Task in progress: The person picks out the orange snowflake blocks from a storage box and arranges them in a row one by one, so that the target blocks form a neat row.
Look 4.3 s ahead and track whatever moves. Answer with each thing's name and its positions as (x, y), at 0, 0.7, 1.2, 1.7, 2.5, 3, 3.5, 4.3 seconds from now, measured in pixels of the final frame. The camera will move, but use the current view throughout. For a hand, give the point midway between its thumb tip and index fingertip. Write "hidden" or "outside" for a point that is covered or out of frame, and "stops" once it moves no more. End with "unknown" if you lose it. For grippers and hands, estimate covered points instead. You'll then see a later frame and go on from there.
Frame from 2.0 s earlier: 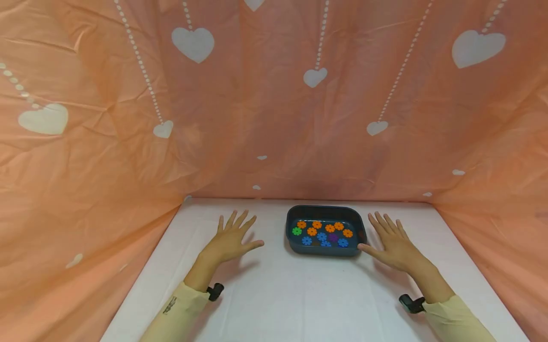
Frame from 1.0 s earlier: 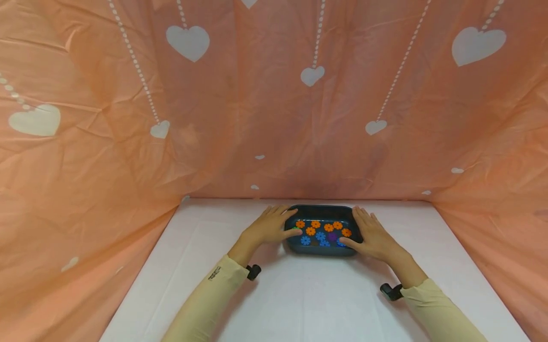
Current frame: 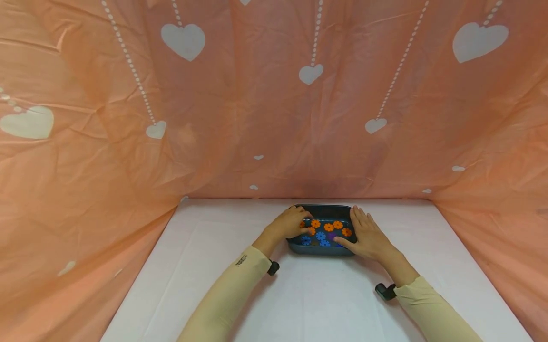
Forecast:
orange snowflake block: (312, 231) (312, 231) (311, 231) (311, 231) (308, 219) (287, 218) (272, 225) (264, 238)
left hand: (310, 226) (309, 230) (307, 232) (307, 233) (303, 222) (283, 221) (268, 228) (260, 241)

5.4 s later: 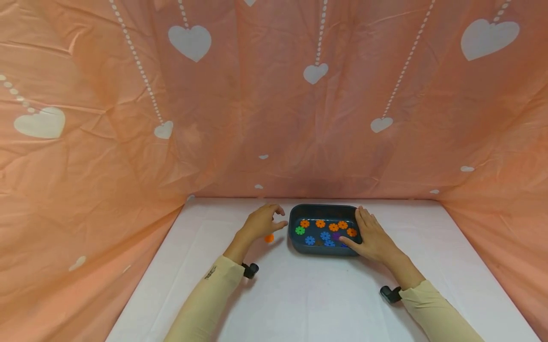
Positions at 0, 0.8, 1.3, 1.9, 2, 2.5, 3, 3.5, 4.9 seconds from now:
left hand: (282, 221) (303, 220) (303, 223) (303, 224) (303, 224) (303, 226) (303, 228) (303, 228) (302, 223)

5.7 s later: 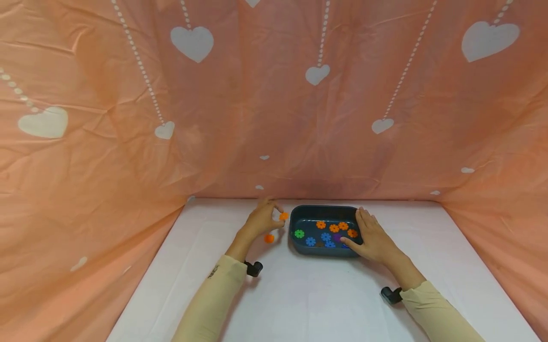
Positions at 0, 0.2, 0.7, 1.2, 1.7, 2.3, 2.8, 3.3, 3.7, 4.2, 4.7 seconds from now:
orange snowflake block: (283, 217) (277, 219) (265, 229) (259, 238) (259, 239) (260, 238) hidden hidden hidden (260, 239) (260, 239)
left hand: (280, 220) (274, 222) (262, 233) (256, 242) (255, 243) (256, 241) (272, 227) (293, 223) (304, 221) (313, 223) (316, 223)

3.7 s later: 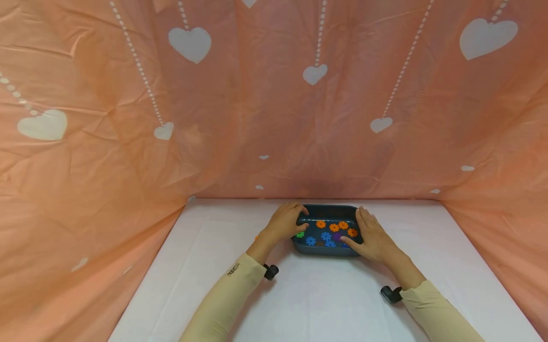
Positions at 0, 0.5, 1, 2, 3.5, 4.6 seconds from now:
left hand: (304, 221) (313, 223) (315, 223) (319, 224) (316, 229) (315, 224)

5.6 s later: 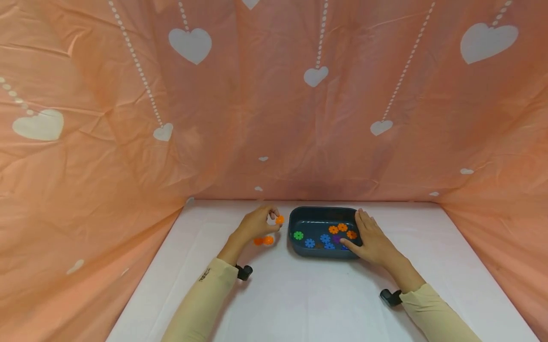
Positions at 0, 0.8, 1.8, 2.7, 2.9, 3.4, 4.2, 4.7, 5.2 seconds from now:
orange snowflake block: (280, 220) (255, 233) (248, 240) stops
left hand: (276, 223) (251, 237) (244, 244) (246, 242) (248, 237) (266, 227) (303, 224) (318, 223) (325, 226)

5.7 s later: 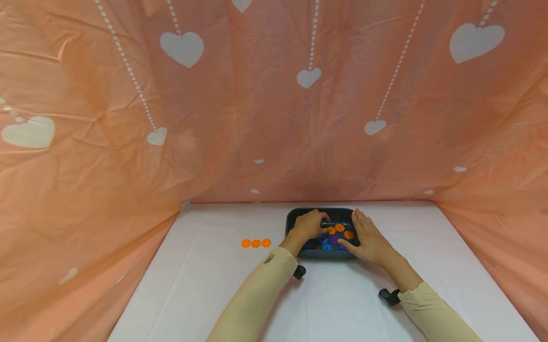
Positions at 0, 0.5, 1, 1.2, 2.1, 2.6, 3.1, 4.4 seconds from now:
orange snowflake block: (331, 230) (331, 230) (330, 230) (331, 231) (330, 232) (330, 228) (320, 217) (259, 225)
left hand: (326, 227) (327, 229) (328, 230) (328, 230) (328, 233) (327, 230) (317, 221) (255, 229)

